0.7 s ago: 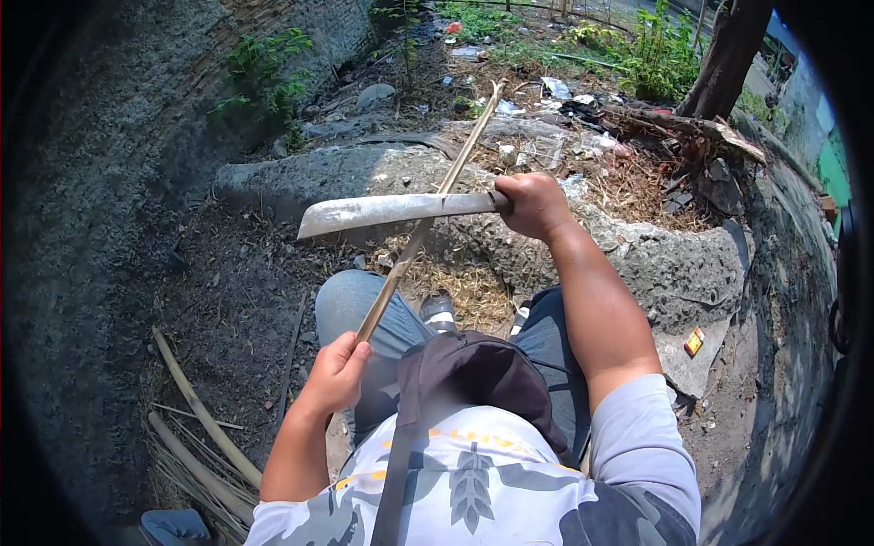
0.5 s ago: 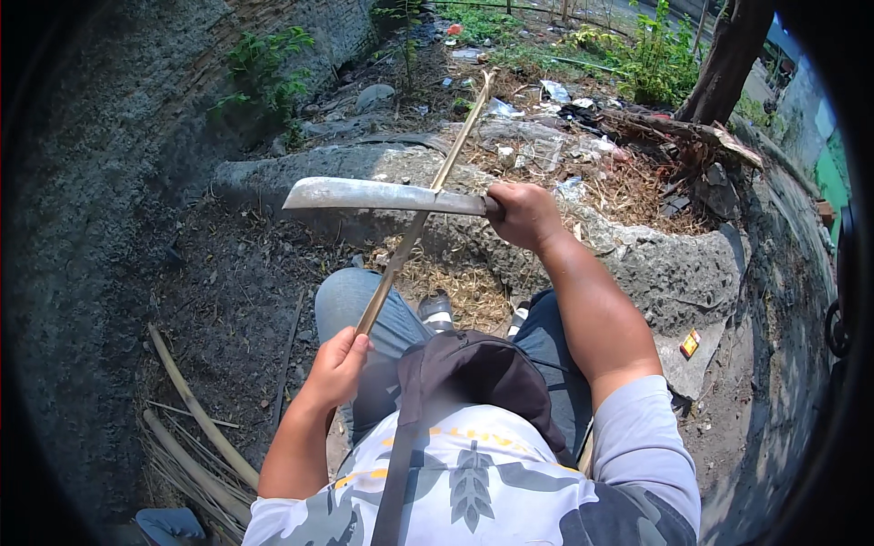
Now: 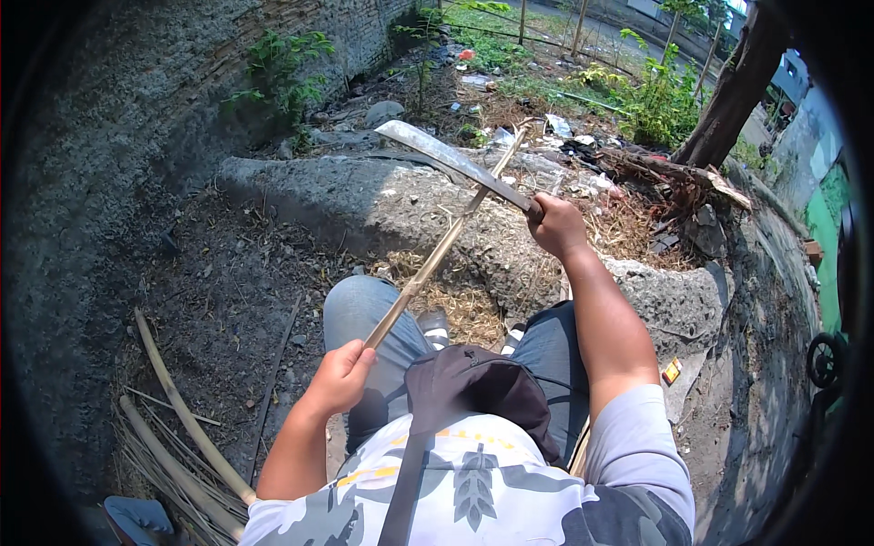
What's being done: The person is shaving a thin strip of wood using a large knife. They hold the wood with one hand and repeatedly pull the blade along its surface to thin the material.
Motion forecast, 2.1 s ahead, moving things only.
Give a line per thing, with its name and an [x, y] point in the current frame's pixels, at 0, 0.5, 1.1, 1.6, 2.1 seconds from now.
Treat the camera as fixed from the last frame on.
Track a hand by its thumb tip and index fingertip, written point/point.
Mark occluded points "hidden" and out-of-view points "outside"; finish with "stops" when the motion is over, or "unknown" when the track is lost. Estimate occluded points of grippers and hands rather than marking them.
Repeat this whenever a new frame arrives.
large machete knife: [462, 164] [414, 202] [389, 243] [401, 262] [395, 246]
thin bamboo strip: [449, 238] [432, 221] [423, 210] [442, 227] [436, 209]
left hand: [371, 352]/[370, 365] [363, 338]/[365, 350] [359, 336]/[364, 348] [374, 336]/[375, 349] [373, 329]/[376, 344]
right hand: [528, 206]/[534, 208] [499, 219]/[504, 218] [489, 220]/[493, 213] [492, 238]/[494, 233] [492, 238]/[495, 231]

